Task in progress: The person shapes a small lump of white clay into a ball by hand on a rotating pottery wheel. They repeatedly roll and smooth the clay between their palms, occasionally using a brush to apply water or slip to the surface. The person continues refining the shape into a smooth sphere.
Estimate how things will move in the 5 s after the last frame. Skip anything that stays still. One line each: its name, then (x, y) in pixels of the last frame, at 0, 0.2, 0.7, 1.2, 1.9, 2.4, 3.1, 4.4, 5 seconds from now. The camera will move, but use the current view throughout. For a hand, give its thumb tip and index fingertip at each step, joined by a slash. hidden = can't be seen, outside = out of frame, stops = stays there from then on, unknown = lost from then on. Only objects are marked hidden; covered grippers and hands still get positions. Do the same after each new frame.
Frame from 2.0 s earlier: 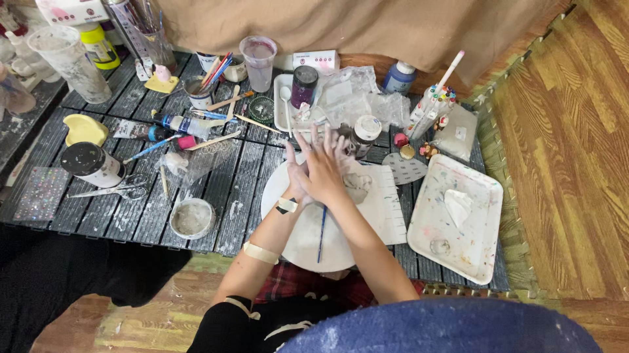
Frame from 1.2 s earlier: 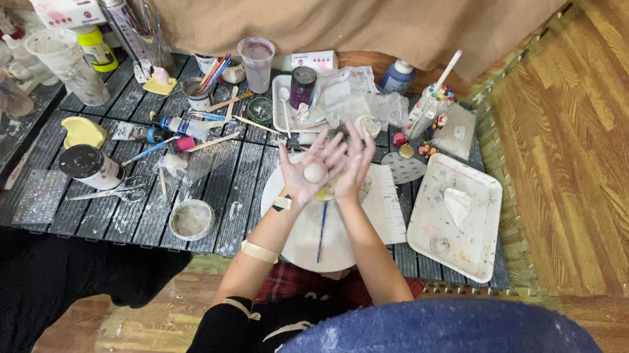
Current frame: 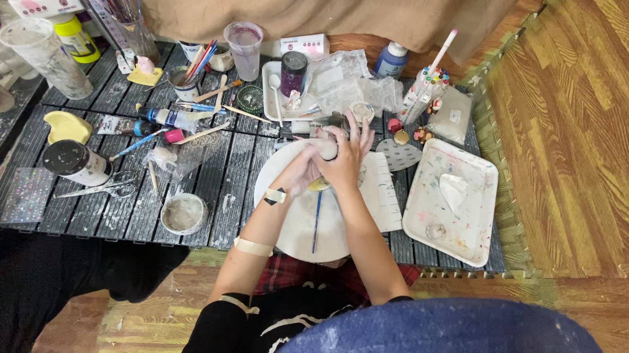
smooth clay ball: (327, 150) (326, 146) (330, 147) (334, 146) (316, 132) (318, 135) (321, 137) (310, 166) (312, 163)
left hand: (318, 142)/(334, 140) (320, 142)/(332, 140) (320, 140)/(334, 136) (307, 133)/(333, 137) (303, 131)/(319, 133) (317, 139)/(325, 134) (300, 133)/(323, 128) (280, 135)/(327, 131) (282, 136)/(331, 132)
right hand: (311, 147)/(325, 131) (315, 154)/(324, 134) (316, 145)/(325, 135) (321, 144)/(327, 139) (320, 143)/(327, 124) (316, 148)/(330, 122) (318, 149)/(327, 126) (293, 167)/(302, 140) (302, 160)/(310, 135)

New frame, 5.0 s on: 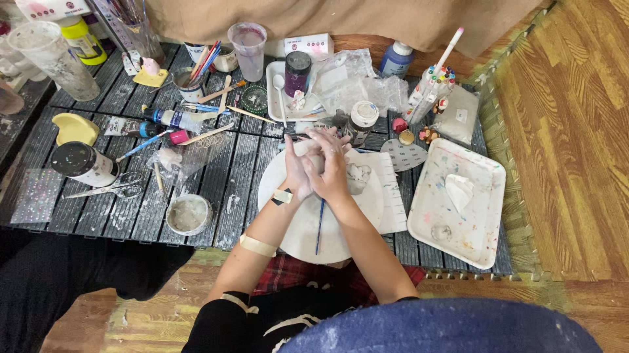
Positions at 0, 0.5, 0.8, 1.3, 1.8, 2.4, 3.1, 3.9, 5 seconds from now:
smooth clay ball: (314, 162) (329, 169) (385, 183) (338, 221) (327, 220) stops
thin blue paintbrush: (320, 224) (320, 224) (320, 224) (302, 205) (285, 206) (263, 185) (289, 172) stops
blue sculpting tool with white tips: (347, 190) (347, 190) (347, 190) (347, 190) (347, 190) (347, 195) (349, 197) (368, 196) (322, 181)
left hand: (285, 135)/(334, 130) (292, 134)/(341, 129) (341, 218)/(334, 189) (286, 218)/(288, 201) (263, 226)/(263, 212) (245, 208)/(240, 196) (323, 236)/(316, 210) (321, 214)/(317, 200) (348, 193)/(351, 189)
right hand: (305, 158)/(313, 134) (322, 181)/(331, 159) (377, 193)/(393, 173) (339, 234)/(340, 206) (346, 217)/(358, 205) (352, 212)/(357, 199) (363, 210)/(363, 200) (397, 215)/(404, 209) (367, 201)/(368, 197)

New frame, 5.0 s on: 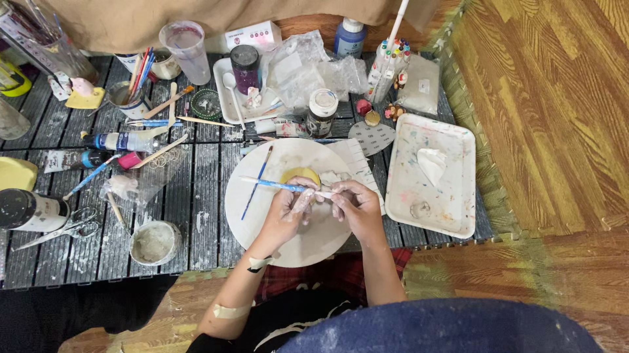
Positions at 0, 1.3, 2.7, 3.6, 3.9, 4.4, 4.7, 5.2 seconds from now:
smooth clay ball: (301, 220) (301, 220) (301, 220) (301, 220) (291, 220) (273, 220) (269, 219) (268, 215)
blue sculpting tool with white tips: (282, 185) (102, 235) (168, 183) (169, 204) stops
rough lump of clay: (333, 181) (333, 181) (333, 181) (333, 181) (333, 181) (325, 207) stops
small white cup of slip: (155, 243) (145, 233) (194, 183) (201, 188) stops
left hand: (312, 193)/(315, 188) (129, 244)/(143, 245) (209, 195)/(168, 181) (257, 223)/(248, 210) (303, 240)/(296, 205) (279, 231)/(267, 197) (278, 225)/(266, 197) (278, 222)/(269, 198)
right hand: (334, 196)/(335, 192) (213, 201)/(209, 195) (190, 174)/(175, 165) (198, 164)/(187, 149) (286, 122)/(283, 98) (327, 195)/(333, 182) (348, 178)/(357, 160) (398, 171)/(411, 153)

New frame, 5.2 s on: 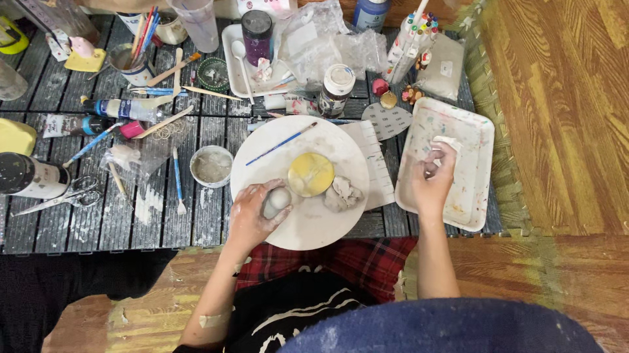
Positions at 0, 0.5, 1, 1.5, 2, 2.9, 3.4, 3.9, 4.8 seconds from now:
thin blue paintbrush: (282, 143) (282, 143) (282, 143) (282, 143) (282, 143) (262, 134) (237, 126) (264, 130) (283, 118)
rough lump of clay: (342, 194) (342, 194) (342, 189) (337, 194) (336, 192) (360, 178) (316, 145) (310, 146) (310, 146)
left hand: (289, 209)/(281, 183) (293, 207)/(281, 185) (291, 208)/(279, 184) (287, 206)/(276, 183) (290, 210)/(274, 182) (255, 151)/(249, 135) (225, 147)/(217, 128) (243, 152)/(240, 138) (229, 139)/(201, 125)
right hand: (417, 162)/(434, 144) (391, 173)/(402, 150) (357, 182)/(361, 167) (317, 206)/(341, 178) (325, 192)/(334, 184) (346, 176)/(355, 167) (301, 159)/(310, 133) (295, 132)/(299, 109) (321, 117)/(320, 109)

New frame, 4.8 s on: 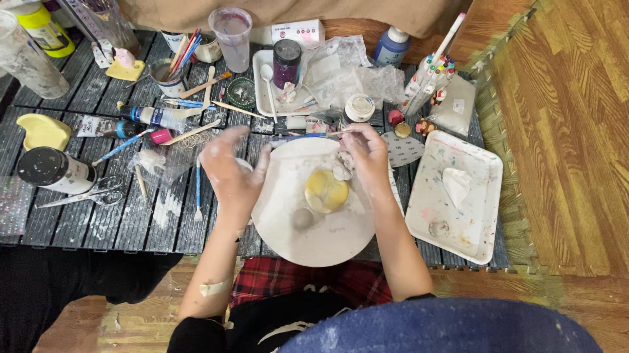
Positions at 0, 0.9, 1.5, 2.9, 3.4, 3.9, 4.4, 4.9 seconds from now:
smooth clay ball: (302, 219) (302, 219) (302, 219) (302, 219) (302, 219) (302, 219) (306, 196) (300, 197)
thin blue paintbrush: (310, 135) (259, 133) (205, 67) hidden hidden hidden hidden hidden
round yellow sponge: (326, 190) (326, 190) (326, 190) (331, 194) (308, 178) (288, 166) stops
rough lump of clay: (343, 165) (342, 164) (339, 149) (354, 170) (355, 169) (360, 177) (366, 187) (366, 187)
left hand: (266, 148)/(245, 132) (236, 137)/(249, 136) (184, 63)/(204, 62) (330, 207)/(315, 176) (303, 173)/(299, 148) (276, 158)/(266, 143) (256, 184)/(266, 170) (296, 178)/(308, 161)
right hand: (346, 137)/(346, 130) (336, 163)/(338, 152) (326, 152)/(330, 150) (346, 156)/(348, 154) (351, 147)/(350, 149) (323, 195)/(327, 172) (306, 213)/(309, 185) (336, 209)/(348, 179)

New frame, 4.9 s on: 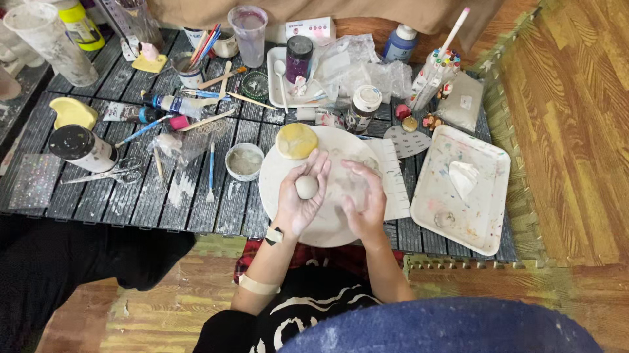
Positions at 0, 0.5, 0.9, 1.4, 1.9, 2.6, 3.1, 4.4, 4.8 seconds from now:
smooth clay ball: (307, 186) (322, 203) (342, 195) (335, 190) (327, 191) (333, 191) (338, 187) (333, 184) (329, 184)
left hand: (303, 168)/(315, 152) (298, 176)/(325, 157) (307, 180)/(324, 164) (318, 181)/(330, 171) (313, 182)/(326, 170) (319, 186)/(332, 173) (320, 185)/(337, 174) (316, 181)/(332, 180) (312, 183)/(331, 177)
right hand: (341, 193)/(353, 164) (312, 210)/(315, 186) (326, 197)/(346, 173) (322, 194)/(333, 172) (321, 204)/(327, 172) (326, 196)/(328, 177) (325, 192)/(335, 172) stops

